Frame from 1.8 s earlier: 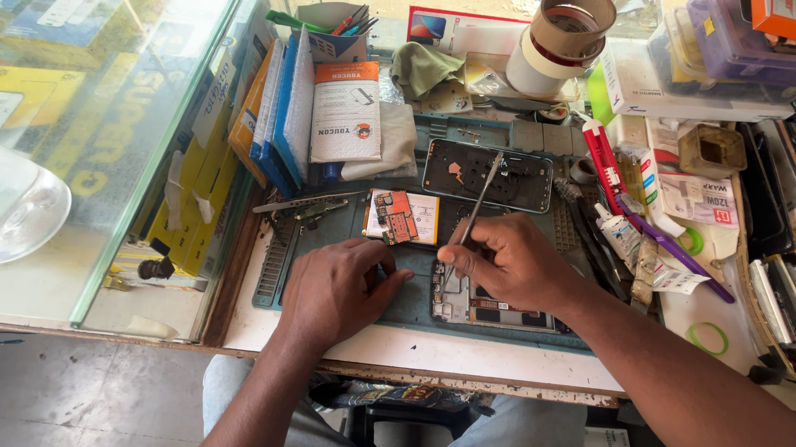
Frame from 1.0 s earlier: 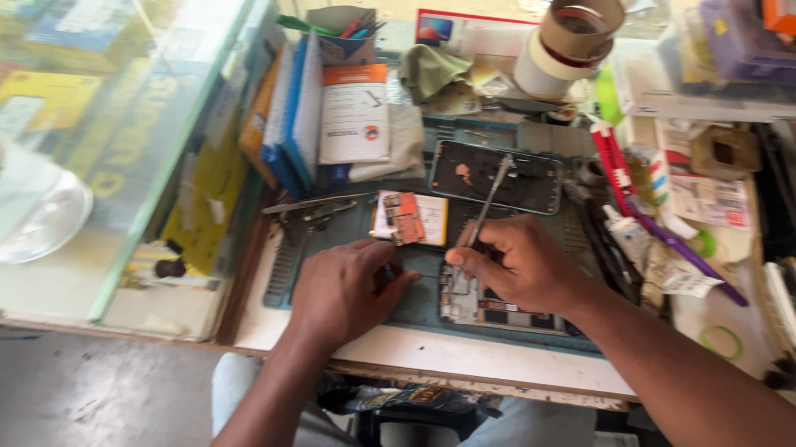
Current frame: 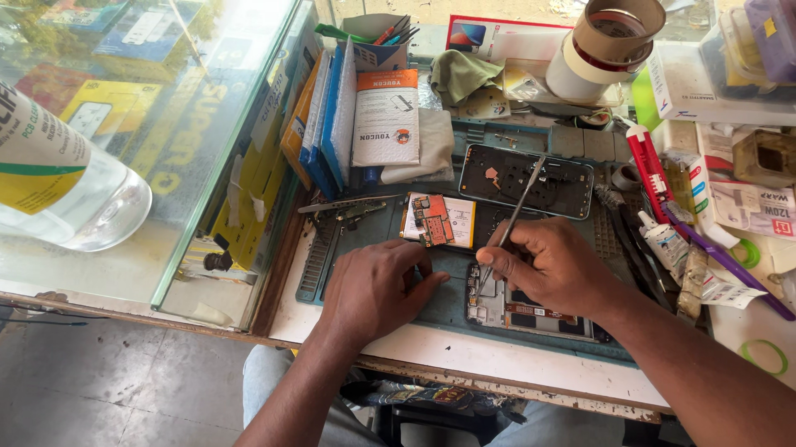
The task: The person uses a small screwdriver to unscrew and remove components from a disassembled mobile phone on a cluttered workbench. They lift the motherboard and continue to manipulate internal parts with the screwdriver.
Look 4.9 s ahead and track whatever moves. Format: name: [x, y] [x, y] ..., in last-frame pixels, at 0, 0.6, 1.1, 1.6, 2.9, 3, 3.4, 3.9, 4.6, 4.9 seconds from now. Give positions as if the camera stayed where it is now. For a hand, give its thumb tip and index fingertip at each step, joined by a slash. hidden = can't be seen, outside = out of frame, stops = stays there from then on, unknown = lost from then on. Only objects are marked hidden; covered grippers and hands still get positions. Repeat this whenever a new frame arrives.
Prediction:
thin metal pry tool: [514, 216] [510, 222] [512, 219] [512, 219] [520, 218] [519, 219] [535, 205] [520, 219] stops
right hand: [481, 261]/[489, 266] [480, 265]/[488, 270] [481, 262]/[490, 268] [482, 262]/[488, 266] [490, 252]/[495, 265] [491, 253]/[496, 264] [504, 233]/[505, 242] [494, 250]/[501, 264] [490, 255]/[495, 262] [489, 257]/[495, 264]

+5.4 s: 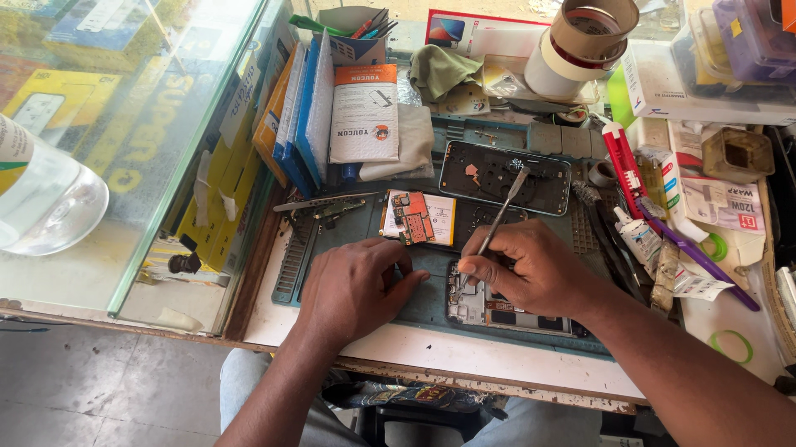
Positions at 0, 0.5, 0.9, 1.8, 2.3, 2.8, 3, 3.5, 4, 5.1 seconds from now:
thin metal pry tool: [494, 227] [496, 221] [493, 222] [492, 220] [491, 219] [490, 224] [493, 221] [491, 219] [494, 217] [502, 199]
left hand: [419, 276]/[398, 279] [419, 277]/[399, 280] [419, 277]/[399, 279] [420, 277]/[398, 279] [420, 276]/[398, 279] [420, 276]/[397, 278] [421, 277]/[399, 277] [420, 277]/[398, 277] [420, 277]/[398, 277] [430, 295]/[399, 285]
right hand: [464, 266]/[468, 268] [463, 265]/[468, 267] [461, 265]/[467, 267] [460, 265]/[466, 265] [459, 269]/[465, 268] [458, 270]/[464, 269] [459, 268]/[464, 267] [457, 268]/[464, 266] [463, 259]/[469, 262] [467, 238]/[470, 239]

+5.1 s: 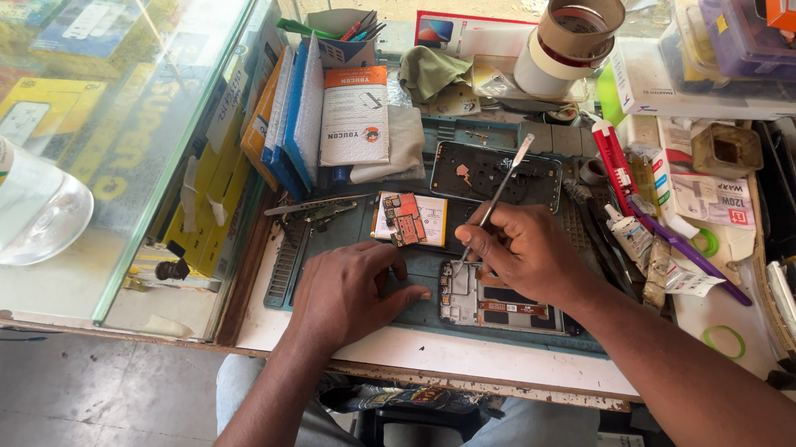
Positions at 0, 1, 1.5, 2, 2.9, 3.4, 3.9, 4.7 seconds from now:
thin metal pry tool: [495, 200] [496, 201] [490, 209] [493, 203] [493, 203] [493, 202] [491, 203] [509, 216]
left hand: [425, 297]/[394, 287] [424, 293]/[394, 286] [423, 292]/[393, 287] [420, 291]/[393, 287] [419, 287]/[393, 285] [417, 287]/[393, 285] [412, 280]/[392, 280] [539, 437]/[561, 435]

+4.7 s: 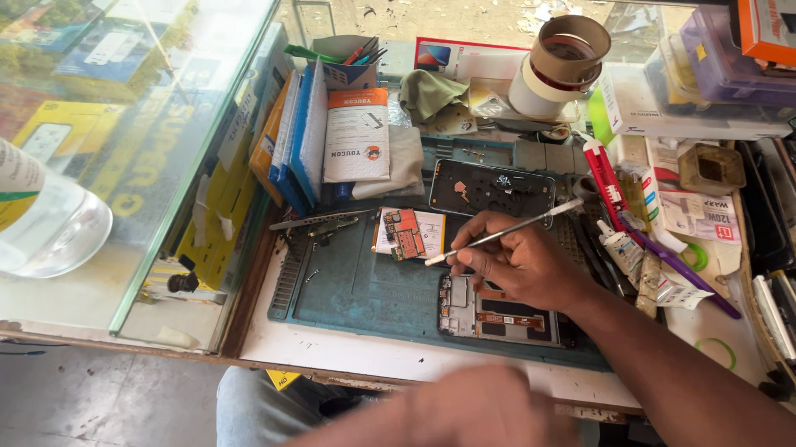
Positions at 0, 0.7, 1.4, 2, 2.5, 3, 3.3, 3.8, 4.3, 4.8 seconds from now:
thin metal pry tool: [504, 231] [520, 222] [513, 231] stops
left hand: [535, 444]/[556, 441] [432, 252]/[413, 218] [428, 254]/[412, 221] [430, 169]/[407, 165] [429, 189]/[411, 181] [429, 189]/[410, 182] [428, 189]/[411, 182] [434, 189]/[424, 179] [445, 222]/[433, 197] [443, 230]/[436, 198]
right hand: [466, 257]/[462, 250] [480, 261]/[472, 262] [472, 267]/[469, 269] [475, 270]/[471, 271] [478, 268]/[474, 269] [475, 269]/[474, 270] stops

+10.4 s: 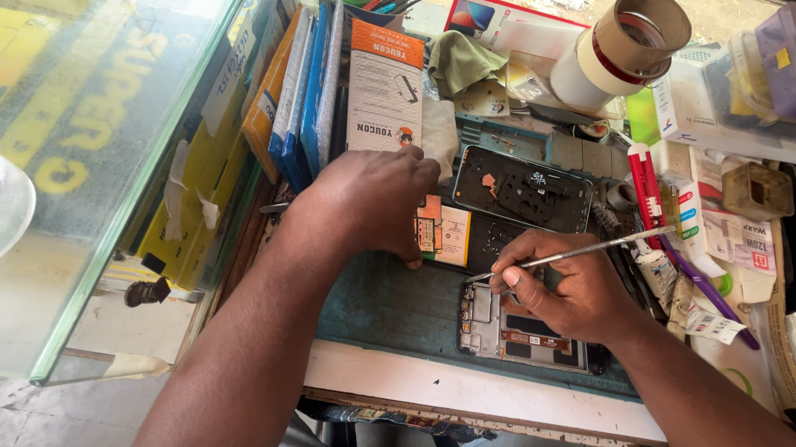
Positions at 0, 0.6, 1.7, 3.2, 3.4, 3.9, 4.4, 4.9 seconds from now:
thin metal pry tool: [572, 253] [644, 214] [643, 181] [627, 197] stops
phone motherboard with copper shielding: [427, 225] [499, 200] [521, 200] [520, 215] stops
left hand: [410, 271]/[424, 183] [473, 238]/[520, 159] [496, 243]/[550, 137] [493, 256]/[524, 174] stops
right hand: [510, 276]/[503, 274] [582, 200]/[581, 186] [592, 182]/[576, 178] [562, 209]/[557, 205] [555, 215]/[548, 209] [558, 213]/[552, 209] stops

